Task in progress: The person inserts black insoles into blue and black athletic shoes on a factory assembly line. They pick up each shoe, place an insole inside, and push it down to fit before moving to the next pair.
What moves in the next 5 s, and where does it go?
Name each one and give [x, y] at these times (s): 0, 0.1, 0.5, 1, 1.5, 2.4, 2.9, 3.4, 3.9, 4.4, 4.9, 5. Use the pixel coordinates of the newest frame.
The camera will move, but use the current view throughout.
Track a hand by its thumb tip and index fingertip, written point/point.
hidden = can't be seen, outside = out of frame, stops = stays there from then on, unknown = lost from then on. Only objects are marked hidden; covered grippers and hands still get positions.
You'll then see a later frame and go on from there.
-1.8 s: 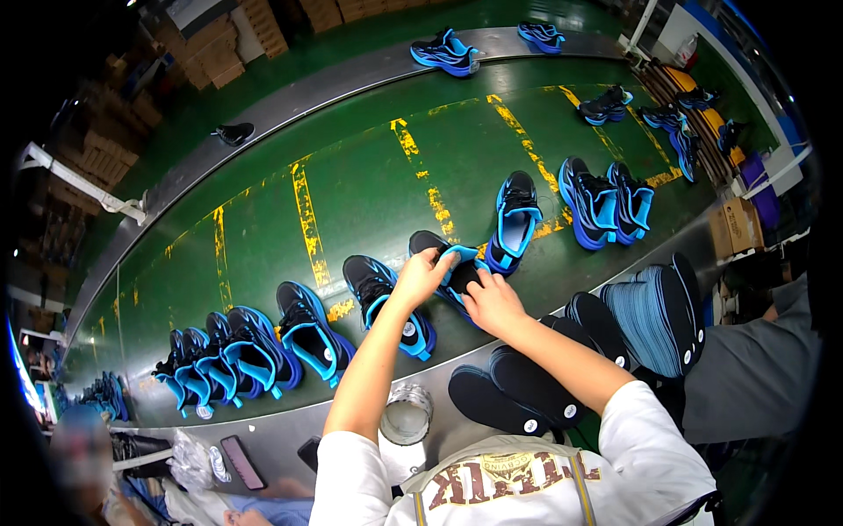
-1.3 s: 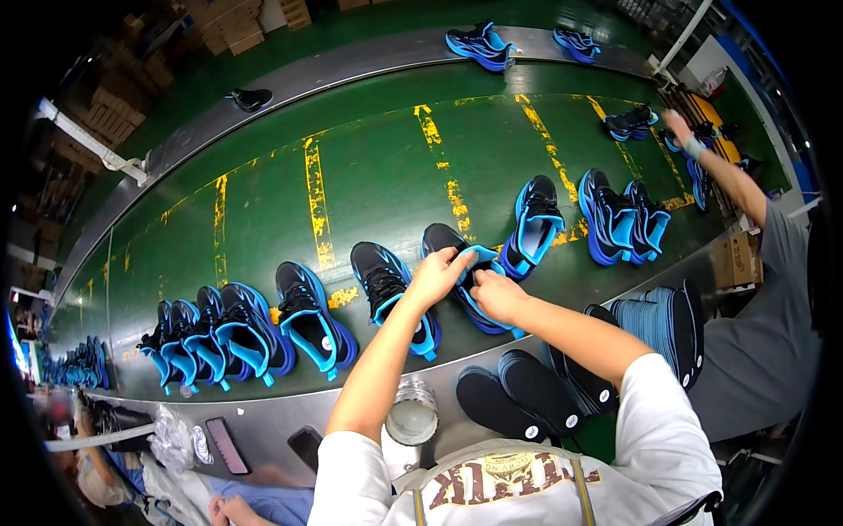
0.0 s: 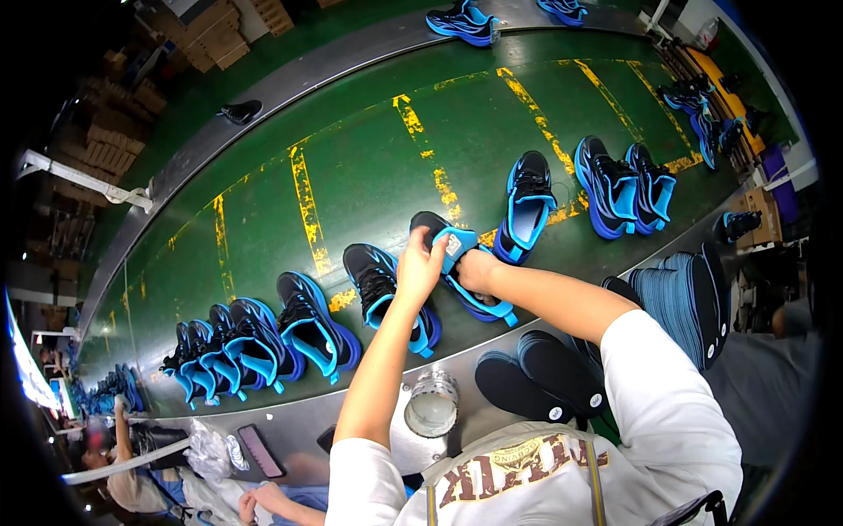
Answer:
black and blue sneaker: [526, 206] [526, 206] [526, 206] [526, 206] [526, 206] [519, 214] [519, 248] [515, 245] [510, 248] [506, 253] stops
black insole with blue underside: hidden hidden [469, 276] [467, 287] [483, 288] stops
black insole with blue underside: hidden hidden hidden [568, 356] [571, 357] [638, 303] [567, 282] [536, 258] [524, 252] [519, 257] stops
left hand: [442, 239]/[432, 247] [443, 238]/[432, 232] [458, 258]/[443, 245] [439, 273]/[431, 274] [417, 237]/[421, 246] [522, 198]/[510, 187] [520, 225]/[497, 229] [510, 222]/[493, 231] [509, 222]/[493, 238] [508, 225]/[485, 230] [506, 224]/[489, 218] [505, 228]/[494, 217]
right hand: [488, 295]/[473, 279] [483, 300]/[475, 285] [478, 322]/[486, 307] [488, 342]/[487, 327] [569, 368]/[573, 336] [646, 324]/[642, 320] [567, 275]/[569, 277] [545, 286]/[553, 271] [531, 265]/[531, 262] [525, 272]/[526, 264] [535, 281]/[534, 270] [538, 292]/[542, 280]

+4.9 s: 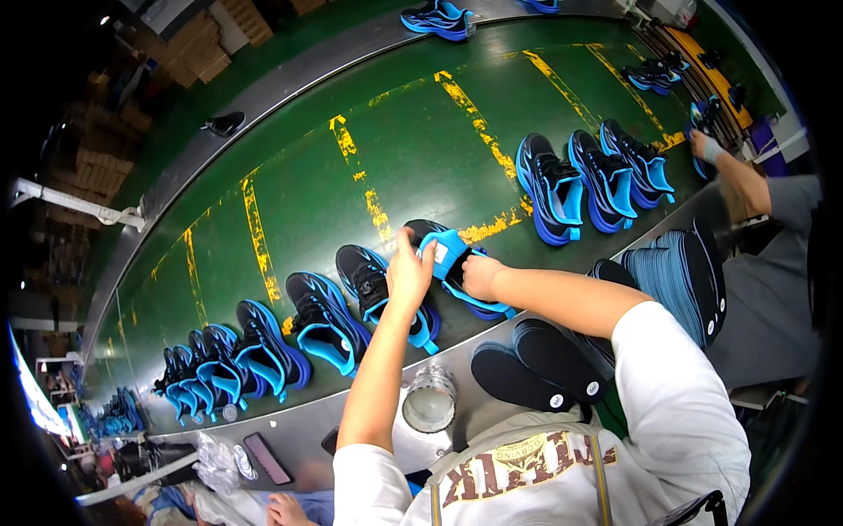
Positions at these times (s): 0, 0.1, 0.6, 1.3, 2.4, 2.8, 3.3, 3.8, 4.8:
black and blue sneaker: [454, 267] [454, 269] [453, 270] [439, 267] stops
black and blue sneaker: [549, 189] [549, 189] [549, 189] [549, 189] [540, 196] [523, 232] [518, 232] stops
black insole with blue underside: hidden hidden [524, 374] [533, 371] [582, 324] [598, 258] [547, 236] [530, 237] [517, 238]
left hand: [434, 243]/[418, 237] [434, 246]/[422, 236] [451, 274]/[436, 267] [399, 250]/[395, 255] [525, 180]/[507, 162] [513, 207]/[491, 217] [512, 208]/[498, 223] [517, 205]/[500, 213] [512, 206]/[496, 214]
right hand: [479, 294]/[479, 282] [479, 308]/[486, 294] [505, 325]/[508, 314] [515, 353]/[509, 330] [598, 361]/[595, 338] [609, 276]/[611, 274] [565, 247]/[566, 246] [548, 258]/[548, 245] [532, 254]/[530, 251]

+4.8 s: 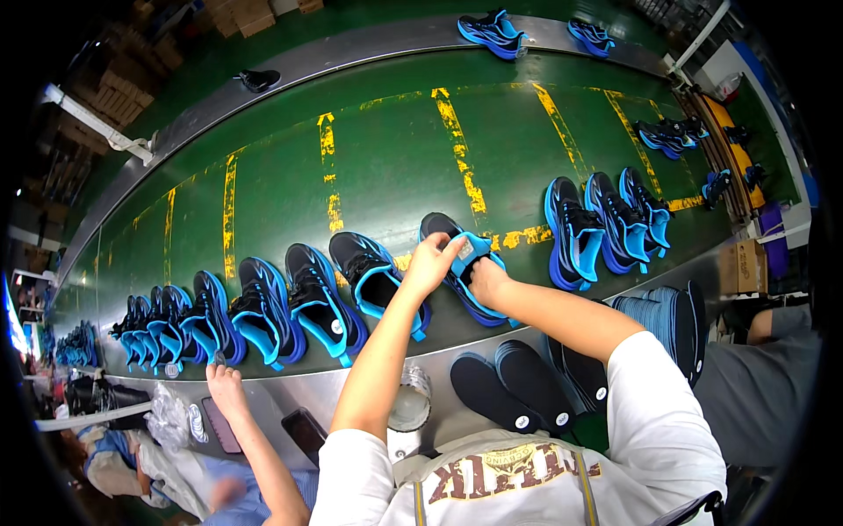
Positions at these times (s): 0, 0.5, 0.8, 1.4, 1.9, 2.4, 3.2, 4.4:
black and blue sneaker: [573, 233] [573, 233] [573, 233] [573, 233] [573, 233] [573, 233] [571, 234] [539, 250]
black insole with blue underside: [472, 272] [480, 280] [489, 292] [481, 283] [482, 282] [483, 281] hidden [499, 285]
black insole with blue underside: hidden hidden hidden hidden hidden hidden [614, 355] [554, 261]
left hand: [466, 241]/[452, 245] [474, 263]/[463, 246] [475, 278]/[465, 277] [455, 252]/[449, 249] [454, 256]/[449, 251] [449, 247]/[443, 250] [569, 230]/[562, 203] [543, 228]/[520, 242]
right hand: [483, 292]/[484, 288] [485, 321]/[500, 313] [506, 340]/[513, 330] [507, 337]/[509, 309] [452, 319]/[453, 275] [502, 333]/[503, 299] [590, 393]/[597, 372] [555, 294]/[555, 287]

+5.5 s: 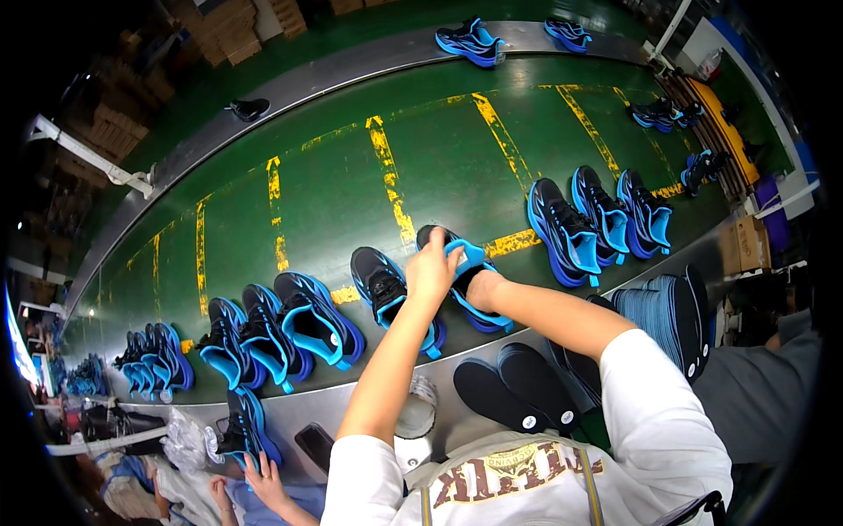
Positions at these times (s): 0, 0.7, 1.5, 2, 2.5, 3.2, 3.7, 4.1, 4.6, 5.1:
black and blue sneaker: [564, 233] [564, 233] [564, 233] [565, 234] [535, 253] [513, 261] stops
black insole with blue underside: [472, 281] [476, 300] [489, 295] stops
black insole with blue underside: hidden [508, 391] [508, 391] [519, 395] [627, 323] [522, 270] [524, 270] [520, 269] [515, 265] [508, 266]
left hand: [459, 251]/[437, 244] [453, 294]/[447, 288] [417, 222]/[418, 234] [582, 242]/[567, 211] [523, 215]/[499, 208] [510, 228]/[492, 243] [526, 238]/[503, 233] [522, 233]/[501, 242] stops
right hand: [476, 302]/[477, 297] [498, 347]/[499, 338] [524, 428]/[527, 405] [523, 430]/[534, 401] [634, 339]/[628, 334] [534, 292]/[536, 292] [529, 296]/[539, 280] [533, 295]/[531, 292] [514, 281]/[514, 281] [512, 289]/[510, 285]

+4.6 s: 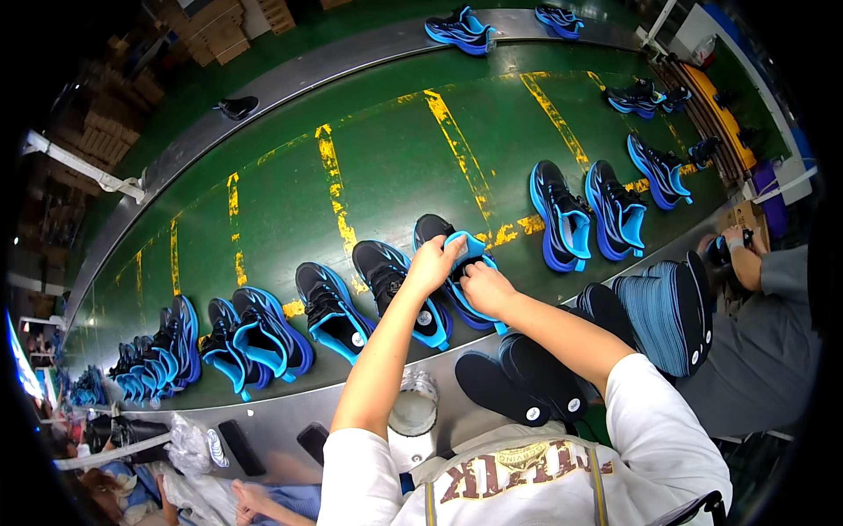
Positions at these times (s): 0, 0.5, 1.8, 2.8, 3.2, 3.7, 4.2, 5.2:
black and blue sneaker: [560, 216] [560, 216] [560, 216] [559, 215] [524, 240] [523, 246] stops
black insole with blue underside: [468, 272] [464, 272] [469, 285] [485, 288] [492, 289] stops
black insole with blue underside: hidden hidden [572, 355] [592, 340] [636, 293] [537, 250] [540, 252] [530, 255]
left hand: [462, 238]/[448, 252] [460, 239]/[448, 253] [446, 256]/[438, 254] [558, 211]/[564, 189] [511, 204]/[491, 194] [520, 218]/[512, 226] [524, 221]/[511, 223] [516, 221]/[494, 210]
right hand: [466, 290]/[467, 289] [467, 296]/[467, 291] [489, 331]/[490, 320] [592, 383]/[602, 357] [639, 306]/[635, 308] [542, 275]/[541, 271] [553, 277]/[552, 273] [535, 274]/[532, 272]

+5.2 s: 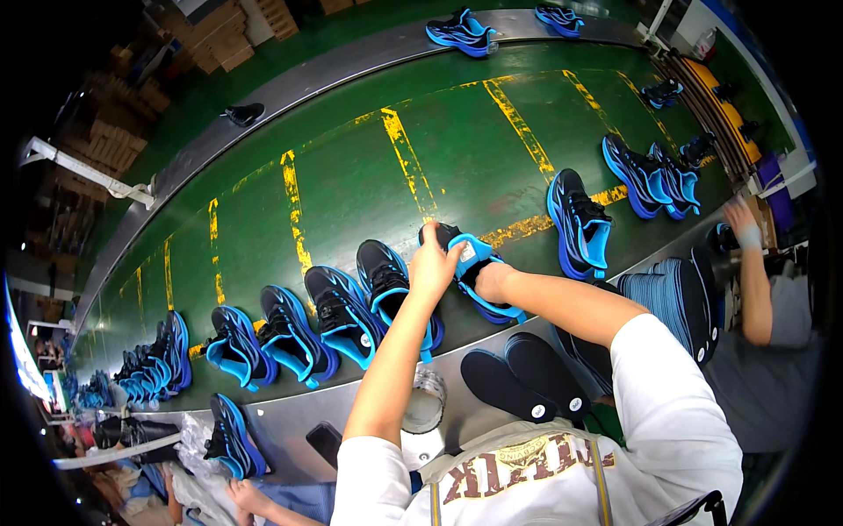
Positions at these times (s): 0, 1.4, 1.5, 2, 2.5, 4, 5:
black and blue sneaker: [578, 225] [578, 225] [578, 225] [576, 223] [556, 230] [517, 247] [518, 250]
black insole with blue underside: [504, 387] [504, 387] [504, 387] [504, 387] [564, 368] [546, 249] [532, 249]
left hand: [459, 244]/[438, 232] [421, 232]/[429, 241] [424, 224]/[434, 230] [578, 212]/[557, 209] [552, 208]/[537, 188] [525, 219]/[510, 226] [522, 221]/[511, 240]
right hand: [489, 294]/[489, 291] [526, 396]/[521, 379] [532, 411]/[530, 391] [526, 417]/[534, 390] [551, 408]/[558, 381] [543, 281]/[548, 268] [526, 275]/[524, 270]

